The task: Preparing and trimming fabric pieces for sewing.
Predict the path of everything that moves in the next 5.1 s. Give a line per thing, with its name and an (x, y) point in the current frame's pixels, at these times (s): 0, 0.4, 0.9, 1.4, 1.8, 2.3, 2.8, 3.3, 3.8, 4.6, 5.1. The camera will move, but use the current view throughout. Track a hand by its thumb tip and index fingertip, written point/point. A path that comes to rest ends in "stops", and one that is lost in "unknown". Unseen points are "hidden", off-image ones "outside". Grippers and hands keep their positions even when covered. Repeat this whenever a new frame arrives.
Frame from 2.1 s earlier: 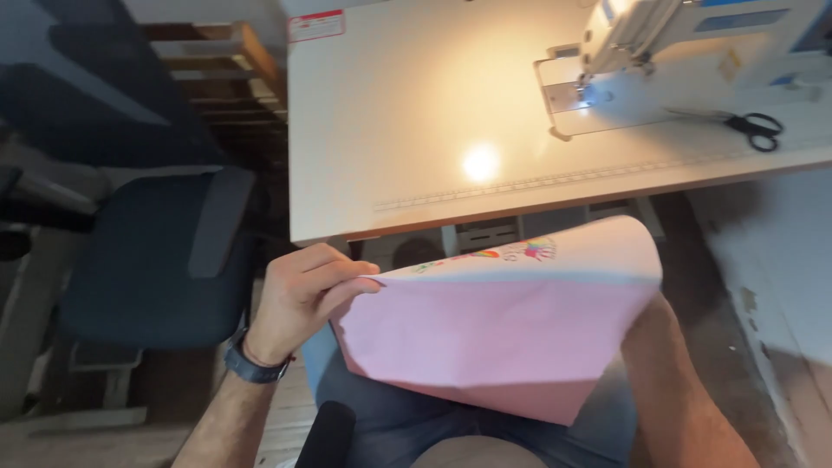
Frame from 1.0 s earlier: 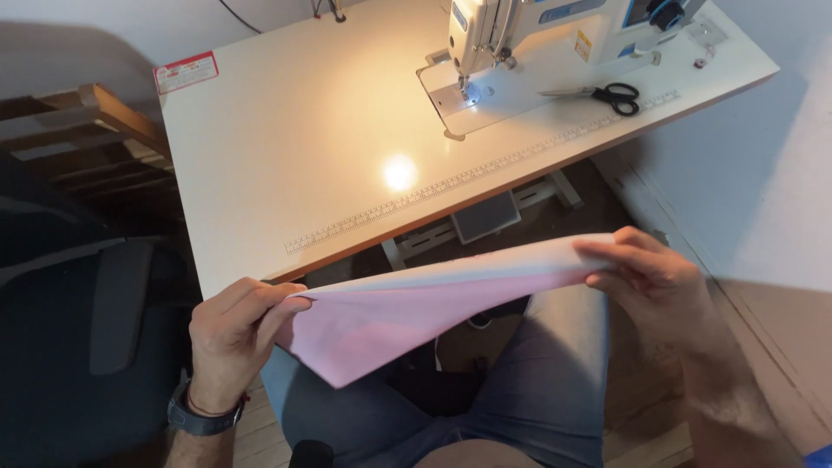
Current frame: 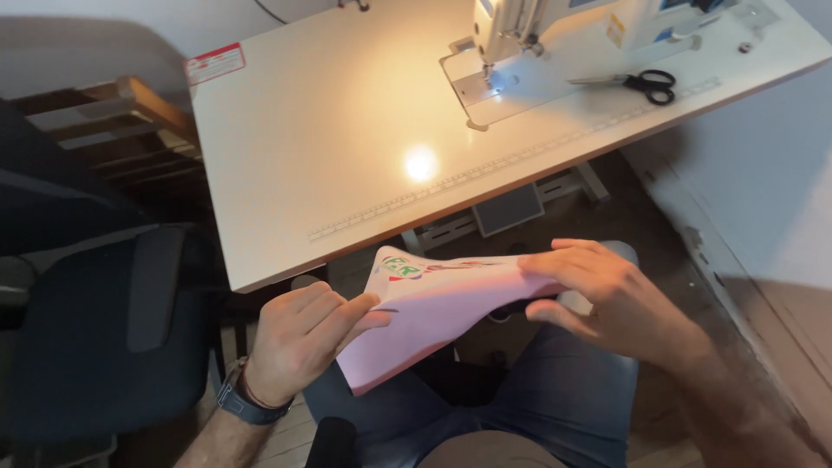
pink, white and black fabric bag with logos: (432, 302) (427, 327) (438, 322) (456, 311) (473, 326) (487, 318) (469, 335) (414, 317) (281, 209) (344, 263) (331, 243)
left hand: (382, 318)/(367, 301) (393, 341)/(377, 302) (364, 340)/(347, 320) (437, 334)/(417, 302) (459, 317)/(448, 309) (457, 329)/(450, 318) (421, 336)/(394, 326) (288, 312)/(294, 294) (331, 41)/(323, 40) (425, 189)/(429, 181) (372, 110)/(376, 108)
right hand: (538, 313)/(532, 272) (486, 311)/(465, 291) (514, 312)/(497, 291) (480, 322)/(474, 307) (495, 325)/(490, 308) (526, 329)/(521, 313) (542, 339)/(545, 330) (585, 300)/(587, 285) (432, 238)/(437, 255) (441, 273)/(441, 284) (462, 277)/(455, 282)

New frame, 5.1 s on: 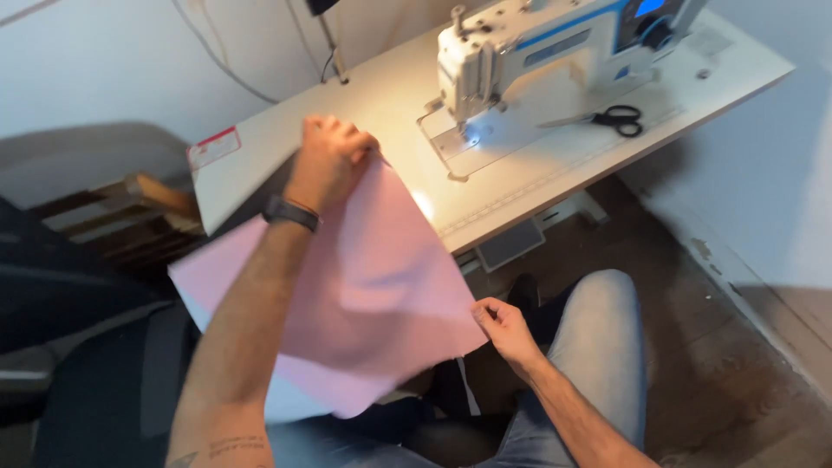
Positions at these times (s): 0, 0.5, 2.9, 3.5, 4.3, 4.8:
pink, white and black fabric bag with logos: (341, 283) (329, 231) (320, 258) (315, 292) (264, 346) (384, 300)
left hand: (367, 154)/(370, 152) (424, 199)/(412, 164) (475, 405)/(441, 384) (433, 411)/(439, 387) (297, 55)/(274, 55) (419, 164)/(418, 135)
right hand: (473, 308)/(466, 314) (469, 282)/(468, 284) (651, 346)/(625, 322) (455, 288)/(440, 270) (537, 333)/(514, 346) (501, 303)/(484, 313)

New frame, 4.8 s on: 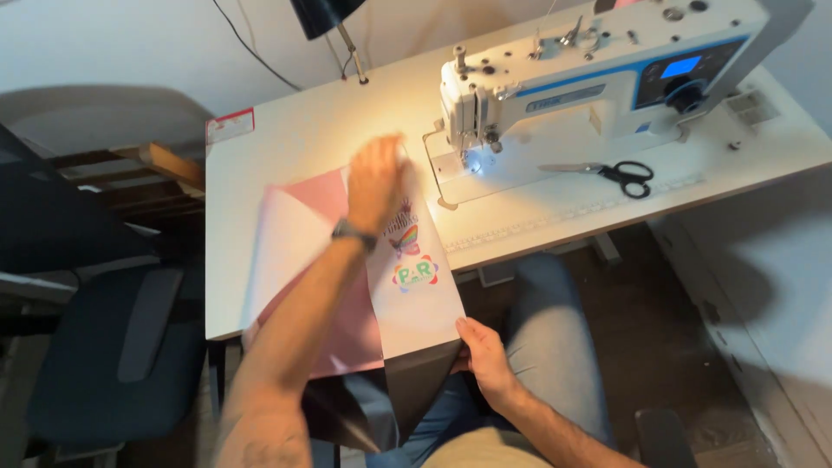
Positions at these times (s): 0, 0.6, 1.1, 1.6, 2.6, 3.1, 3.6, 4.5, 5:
pink, white and black fabric bag with logos: (361, 292) (360, 293) (366, 290) (365, 280) (383, 303) (410, 299) (419, 293) (410, 293) (411, 292)
left hand: (405, 169)/(407, 140) (439, 233)/(424, 190) (421, 178)/(416, 153) (445, 203)/(436, 175) (481, 235)/(439, 183) (516, 224)/(472, 172) (525, 209)/(481, 164) (517, 205)/(478, 162) (517, 204)/(477, 162)
right hand: (462, 321)/(444, 327) (465, 322)/(446, 327) (465, 326)/(445, 333) (450, 282)/(440, 294) (478, 345)/(465, 354) (513, 350)/(511, 368) (522, 340)/(525, 360) (518, 330)/(521, 346) (516, 327)/(519, 345)

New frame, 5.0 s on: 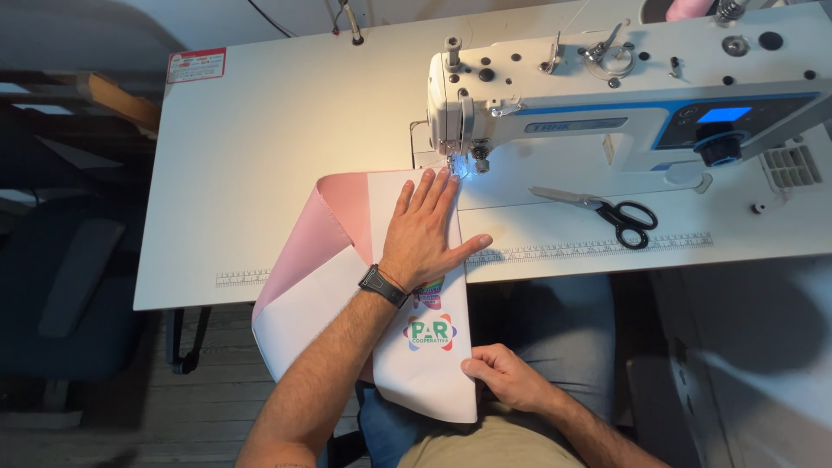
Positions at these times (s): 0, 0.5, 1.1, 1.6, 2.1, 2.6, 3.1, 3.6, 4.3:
pink, white and black fabric bag with logos: (370, 296) (372, 290) (371, 300) (368, 293) (366, 292) (367, 293) (366, 290) (369, 282) (368, 273)
left hand: (486, 239)/(454, 178) (485, 237)/(454, 177) (486, 241)/(453, 177) (485, 238)/(453, 175) (484, 234)/(452, 171) (484, 231)/(450, 172) (451, 205)/(436, 168) (455, 210)/(438, 180) (455, 199)/(435, 165)
right hand: (466, 366)/(465, 384) (471, 374)/(462, 393) (634, 257)/(643, 247) (644, 214)/(672, 176) (648, 203)/(659, 183) (615, 242)/(634, 214) (464, 361)/(456, 369) (468, 349)/(453, 353) (468, 332)/(452, 340)

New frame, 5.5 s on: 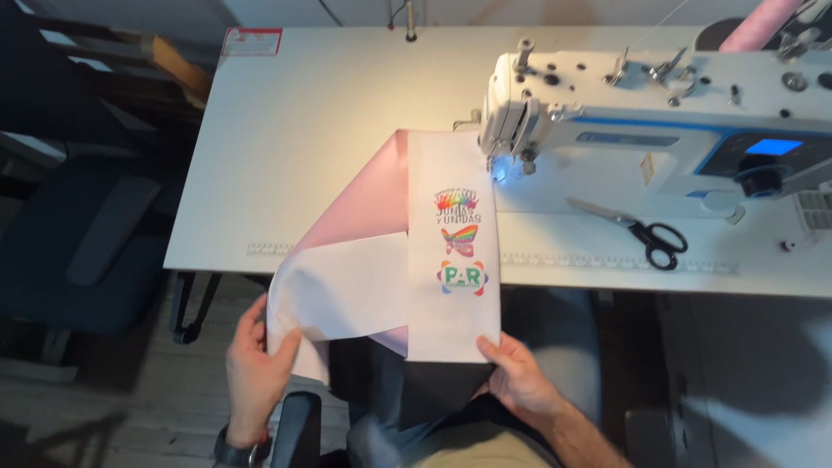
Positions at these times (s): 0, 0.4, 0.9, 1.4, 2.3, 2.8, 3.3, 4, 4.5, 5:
pink, white and black fabric bag with logos: (390, 273) (370, 288) (379, 260) (396, 272) (393, 260) (390, 266) (399, 262) (398, 262) (386, 265) (374, 260)
left hand: (295, 339)/(260, 299) (209, 290)/(150, 256) (448, 336)/(447, 302) (458, 355)/(461, 350) (436, 255)/(431, 205) (423, 237)/(420, 179) (425, 240)/(417, 176) (424, 240)/(412, 175) (268, 361)/(261, 354) (195, 287)/(161, 278)

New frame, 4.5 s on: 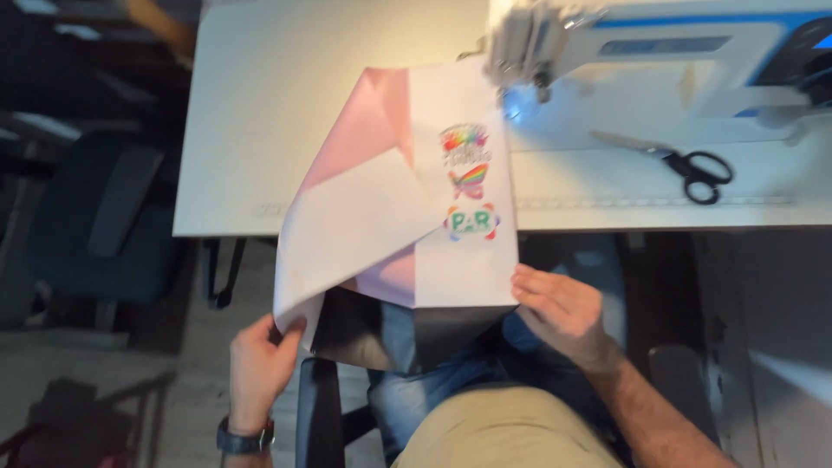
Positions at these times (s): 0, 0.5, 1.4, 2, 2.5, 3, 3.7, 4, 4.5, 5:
pink, white and black fabric bag with logos: (400, 224) (386, 218) (385, 220) (387, 228) (390, 227) (388, 216) (388, 203) (389, 196) (389, 182) (388, 167)
left hand: (292, 329)/(285, 323) (209, 262)/(173, 255) (454, 214)/(442, 135) (453, 224)/(432, 134) (455, 220)/(434, 133) (456, 213)/(437, 126) (455, 198)/(437, 115) (456, 189)/(437, 107) (455, 177)/(436, 96) (455, 160)/(437, 81)
right hand: (515, 296)/(517, 295) (501, 296)/(501, 293) (506, 297)/(502, 288) (514, 296)/(508, 290) (516, 293)/(513, 288) (515, 283)/(513, 282) (508, 257)/(512, 263) (507, 247)/(512, 253) (509, 236)/(510, 238) (501, 235)/(506, 218)

